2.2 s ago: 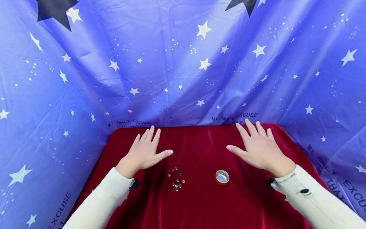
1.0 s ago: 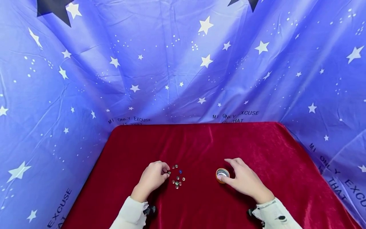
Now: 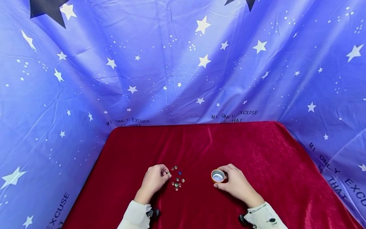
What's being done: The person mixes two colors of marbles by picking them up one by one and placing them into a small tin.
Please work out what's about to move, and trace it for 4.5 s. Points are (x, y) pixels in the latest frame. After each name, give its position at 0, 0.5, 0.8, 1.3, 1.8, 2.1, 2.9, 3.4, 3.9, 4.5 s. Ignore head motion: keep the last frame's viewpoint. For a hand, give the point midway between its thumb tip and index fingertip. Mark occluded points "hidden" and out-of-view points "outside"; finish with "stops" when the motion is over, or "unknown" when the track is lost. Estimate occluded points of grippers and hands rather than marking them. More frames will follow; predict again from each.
clear green glass marble: (169, 174) (169, 175) (169, 175) (170, 175) (176, 173) (180, 174) (194, 174) (202, 173) (208, 176) (211, 178)
left hand: (173, 176) (173, 177) (173, 177) (173, 177) (181, 175) (185, 176) (199, 176) (207, 174) (213, 178) (216, 180)
right hand: (220, 180) (215, 184) stops

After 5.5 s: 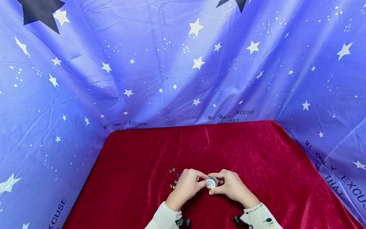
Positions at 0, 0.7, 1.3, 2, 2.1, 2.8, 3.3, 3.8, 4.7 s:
left hand: (214, 182) (205, 181) (194, 178) (181, 176) (180, 176) (177, 178) (181, 181) stops

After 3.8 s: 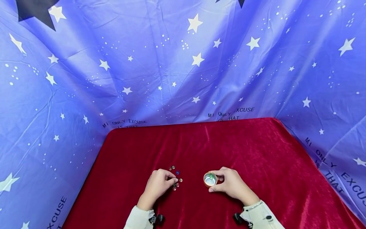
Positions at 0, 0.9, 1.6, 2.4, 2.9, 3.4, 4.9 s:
clear greenish glass marble: (176, 178) (176, 177) (178, 173) (185, 172) (192, 173) (199, 172) (208, 176)
left hand: (181, 180) (181, 179) (183, 175) (190, 173) (196, 174) (203, 173) (213, 177)

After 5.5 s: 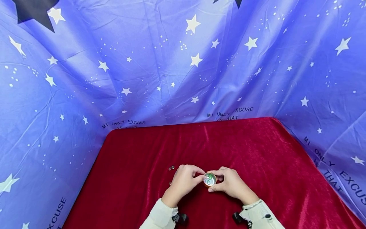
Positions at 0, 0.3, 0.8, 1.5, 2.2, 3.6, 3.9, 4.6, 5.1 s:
clear yellowish glass marble: (180, 180) (180, 180) (180, 180) (180, 180) (180, 180) (180, 179) (180, 178) (184, 176) (189, 175)
left hand: (210, 177) (205, 176) (198, 174) (187, 172) (184, 179) (185, 181) (185, 180) (189, 178) (193, 177)

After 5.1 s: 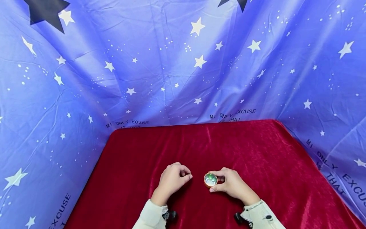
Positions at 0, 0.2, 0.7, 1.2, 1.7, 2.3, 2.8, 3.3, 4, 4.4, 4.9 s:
clear yellowish glass marble: (191, 174) (193, 173) (198, 173) (203, 175) (205, 175) (208, 176) (208, 177) (209, 176) hidden hidden hidden
left hand: (195, 177) (197, 176) (204, 176) (208, 177) (210, 177) (213, 178) (213, 178) (213, 179) (212, 178) (211, 178) (205, 178)

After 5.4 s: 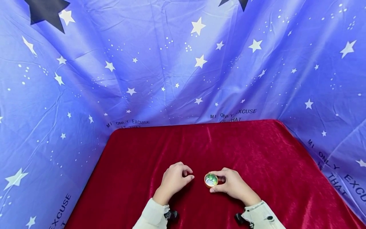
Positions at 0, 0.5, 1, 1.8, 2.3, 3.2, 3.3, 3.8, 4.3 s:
left hand: (197, 176) (189, 173) (182, 172) (178, 171) stops

